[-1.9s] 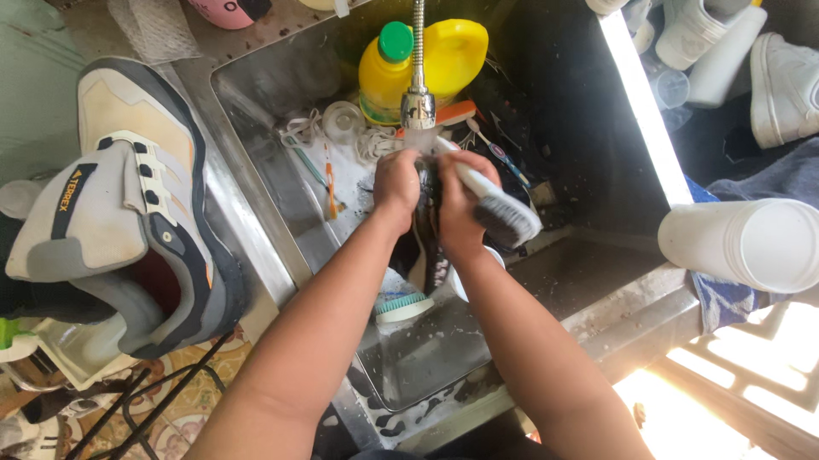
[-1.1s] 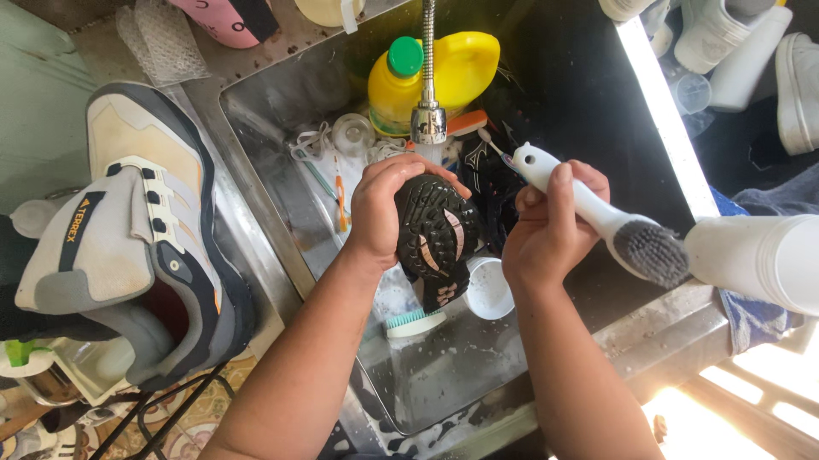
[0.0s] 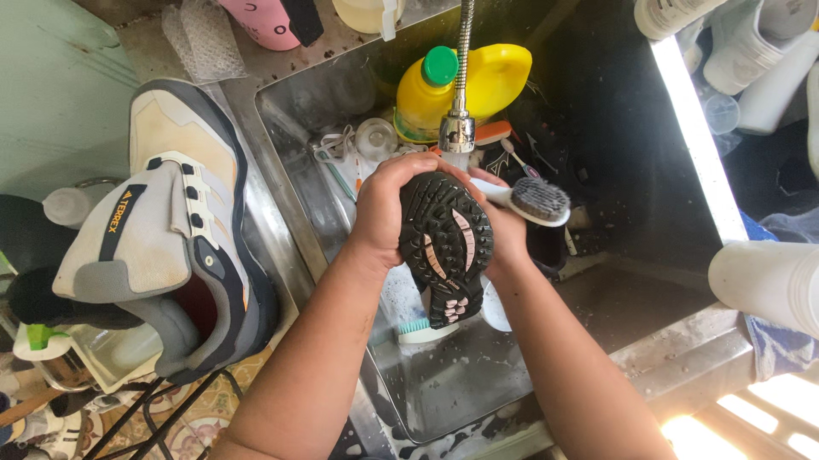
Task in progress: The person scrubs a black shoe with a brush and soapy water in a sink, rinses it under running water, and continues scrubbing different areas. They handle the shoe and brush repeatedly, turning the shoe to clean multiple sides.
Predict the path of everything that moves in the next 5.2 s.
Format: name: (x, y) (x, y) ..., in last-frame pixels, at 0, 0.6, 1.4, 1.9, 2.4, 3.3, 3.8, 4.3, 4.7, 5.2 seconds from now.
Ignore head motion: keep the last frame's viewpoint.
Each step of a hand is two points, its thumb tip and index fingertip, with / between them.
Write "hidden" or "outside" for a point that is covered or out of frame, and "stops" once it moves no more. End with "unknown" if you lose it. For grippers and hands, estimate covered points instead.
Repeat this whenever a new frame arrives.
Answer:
black shoe with pink-patterned tread: (445, 245) (439, 255) outside outside outside outside outside outside outside outside
white round-headed scrub brush: (522, 199) (546, 171) (537, 315) (507, 453) outside outside outside outside outside outside
left hand: (423, 160)/(462, 179) (417, 167)/(452, 184) (368, 358)/(414, 377) (370, 410)/(419, 412) (423, 425)/(466, 432) outside outside outside outside (472, 426)/(496, 441)
right hand: (469, 186)/(472, 172) (536, 219)/(558, 185) (563, 339)/(556, 312) outside/(538, 454) outside outside outside outside outside outside

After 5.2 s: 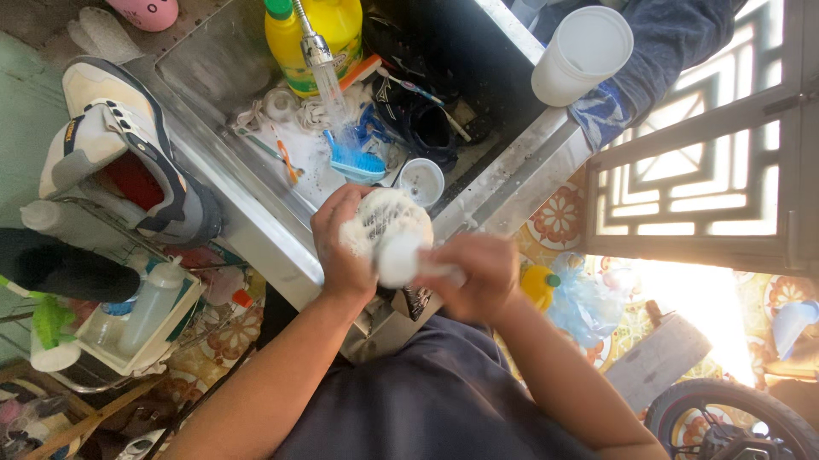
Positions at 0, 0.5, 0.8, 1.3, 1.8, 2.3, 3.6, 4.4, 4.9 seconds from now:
black shoe with pink-patterned tread: (394, 240) (384, 238) (390, 239) (378, 234) (399, 240) (363, 239) (354, 255) (340, 260) (338, 260)
white round-headed scrub brush: (412, 262) (437, 225) (445, 228) (435, 234) (522, 185) (440, 293) (445, 287) (397, 318) (399, 304)
left hand: (351, 195)/(378, 208) (338, 185)/(363, 193) (349, 181)/(375, 195) (338, 181)/(360, 190) (433, 256)/(401, 204) (441, 295)/(440, 230) (406, 316)/(399, 245) (380, 329)/(372, 272) (378, 324)/(366, 268)
right hand: (430, 266)/(442, 244) (422, 258)/(434, 235) (428, 262)/(439, 238) (418, 260)/(428, 237) (518, 214)/(530, 194) (457, 308)/(463, 275) (442, 299)/(457, 269) (410, 305)/(419, 274) (408, 310)/(419, 279)

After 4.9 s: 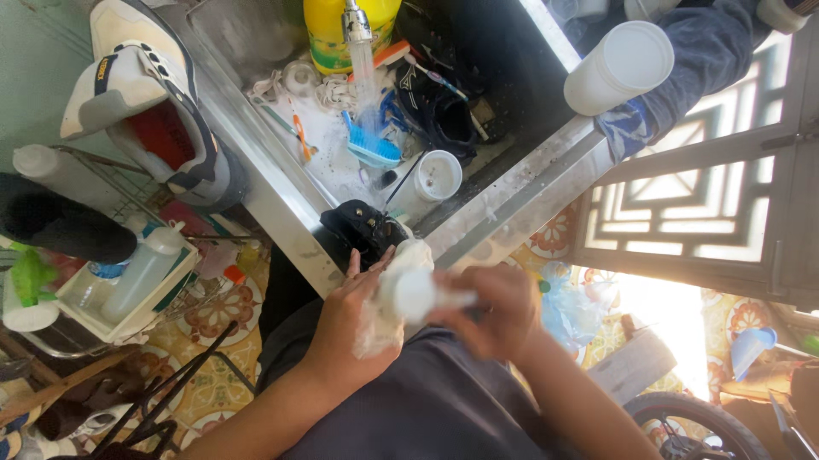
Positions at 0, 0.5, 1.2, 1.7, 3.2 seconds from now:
black shoe with pink-patterned tread: (376, 243) (402, 268) (412, 269) (412, 271) (406, 245)
white round-headed scrub brush: (429, 295) (509, 255) (522, 264) (557, 248) (517, 275)
left hand: (409, 312)/(405, 255) (469, 277)/(448, 230) (513, 274)/(477, 179) (517, 278)/(478, 184) (501, 281)/(501, 205)
right hand: (437, 303)/(451, 273) (521, 270)/(535, 243) (528, 281)/(544, 250) (541, 274)/(557, 240) (533, 283)/(548, 256)

